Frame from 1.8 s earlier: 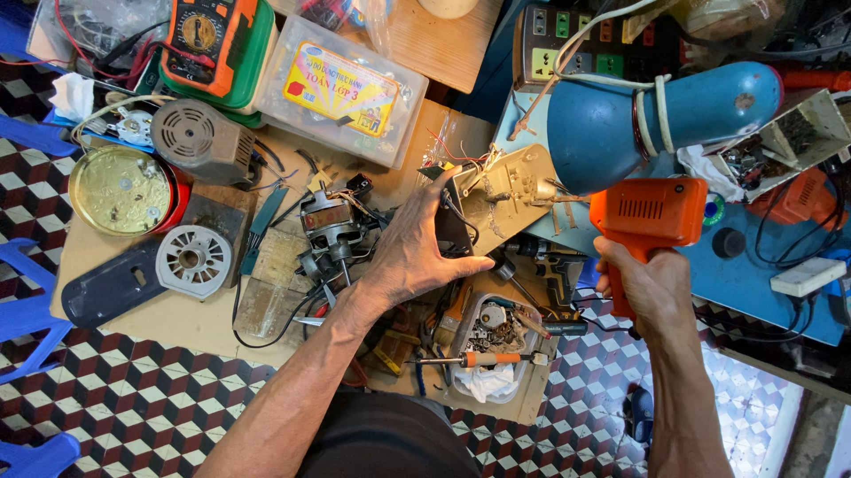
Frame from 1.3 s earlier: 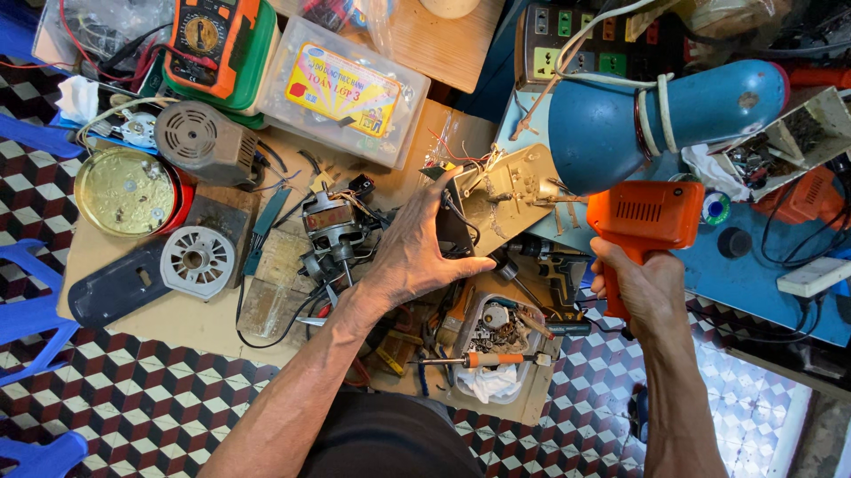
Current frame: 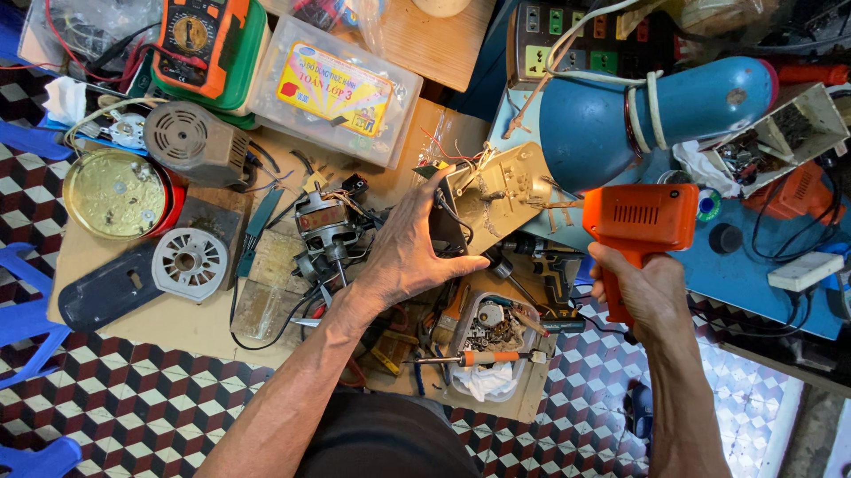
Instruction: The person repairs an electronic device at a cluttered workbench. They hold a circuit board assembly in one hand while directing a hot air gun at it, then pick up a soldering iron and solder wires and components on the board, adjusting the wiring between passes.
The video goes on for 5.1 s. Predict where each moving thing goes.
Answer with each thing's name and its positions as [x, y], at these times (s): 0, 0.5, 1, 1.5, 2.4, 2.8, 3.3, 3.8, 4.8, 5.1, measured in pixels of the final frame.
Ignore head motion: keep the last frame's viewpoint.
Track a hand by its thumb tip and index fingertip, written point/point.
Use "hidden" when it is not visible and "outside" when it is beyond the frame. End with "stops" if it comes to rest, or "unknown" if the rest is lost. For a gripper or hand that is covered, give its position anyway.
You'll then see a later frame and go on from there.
right hand: [596, 252]/[602, 258] [593, 244]/[599, 247] [593, 244]/[596, 245] [593, 243]/[598, 241] [592, 245]/[596, 250] [591, 245]/[595, 252] [589, 245]/[595, 247] [591, 243]/[597, 250] [598, 251]/[603, 253] [594, 245]/[600, 247]

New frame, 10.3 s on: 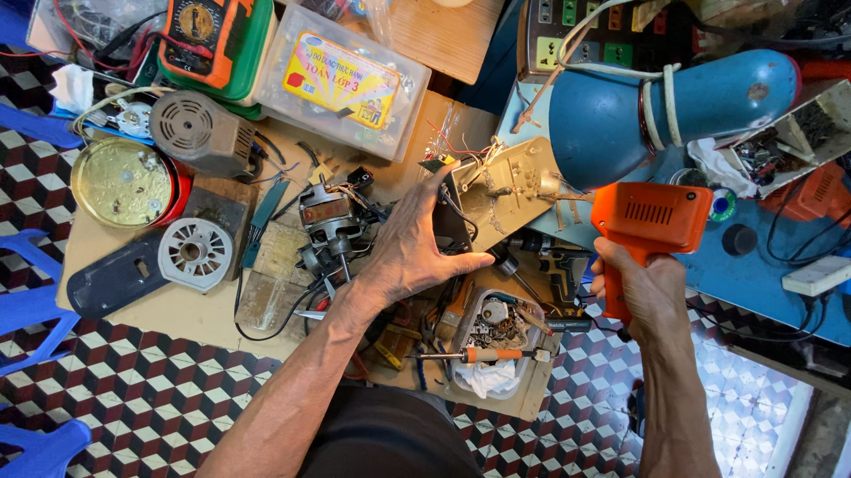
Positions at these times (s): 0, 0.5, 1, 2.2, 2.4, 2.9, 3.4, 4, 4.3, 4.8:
orange soldering gun: [648, 223] [650, 227] [671, 276] [534, 446] [526, 429] [551, 459] [514, 406] [528, 404] stops
orange-handled soldering iron: [481, 355] [481, 355] [481, 355] [481, 355] [481, 355] [481, 355] [481, 355] [481, 355] [486, 354] [657, 275]
left hand: [488, 268]/[448, 162] [487, 267]/[449, 162] [476, 262]/[438, 159] [492, 366]/[505, 339] [488, 356]/[504, 327] [483, 348]/[477, 330] [485, 348]/[481, 330] [514, 347]/[506, 325] [429, 306]/[421, 297] [478, 268]/[428, 148]
right hand: [600, 244]/[605, 244] [603, 246]/[608, 246] [626, 285]/[610, 284] [554, 421]/[536, 414] [548, 405]/[530, 393] [536, 427]/[527, 428] [516, 418]/[542, 409] [503, 358]/[491, 364] [508, 333]/[496, 344] [685, 283]/[686, 279]

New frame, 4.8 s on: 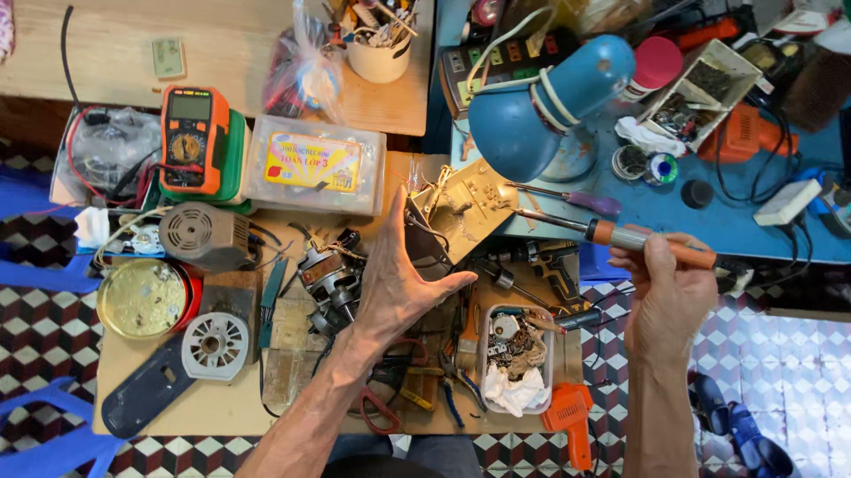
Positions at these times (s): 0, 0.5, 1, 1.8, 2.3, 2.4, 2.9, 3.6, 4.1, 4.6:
orange-handled soldering iron: [628, 239] [618, 218] [613, 214] [619, 197] [630, 198] [625, 198] [624, 197] [633, 198] [626, 204] [619, 210]
left hand: [471, 282]/[395, 189] [472, 281]/[407, 200] [473, 285]/[409, 203] stops
right hand: [656, 240]/[658, 237] [636, 216]/[654, 213] [632, 212]/[649, 208] [641, 193]/[655, 189] [654, 190]/[665, 189] [649, 192]/[659, 192] [648, 189]/[653, 193] [657, 187]/[662, 196] [649, 193]/[658, 202] [643, 197]/[653, 206]

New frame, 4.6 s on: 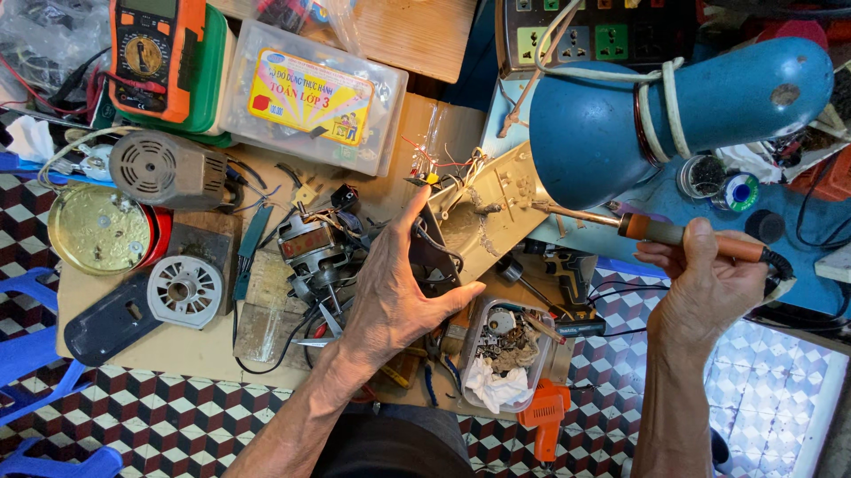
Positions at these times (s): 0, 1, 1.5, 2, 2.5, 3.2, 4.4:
orange-handled soldering iron: [666, 234] [663, 243] [662, 241] [658, 253] [661, 254] [640, 266] [649, 267]
right hand: [701, 225]/[706, 236] [699, 237]/[716, 244] [648, 225]/[661, 222] [649, 233]/[659, 234] [652, 238]/[660, 240] [634, 244]/[646, 254] [637, 251]/[652, 258]

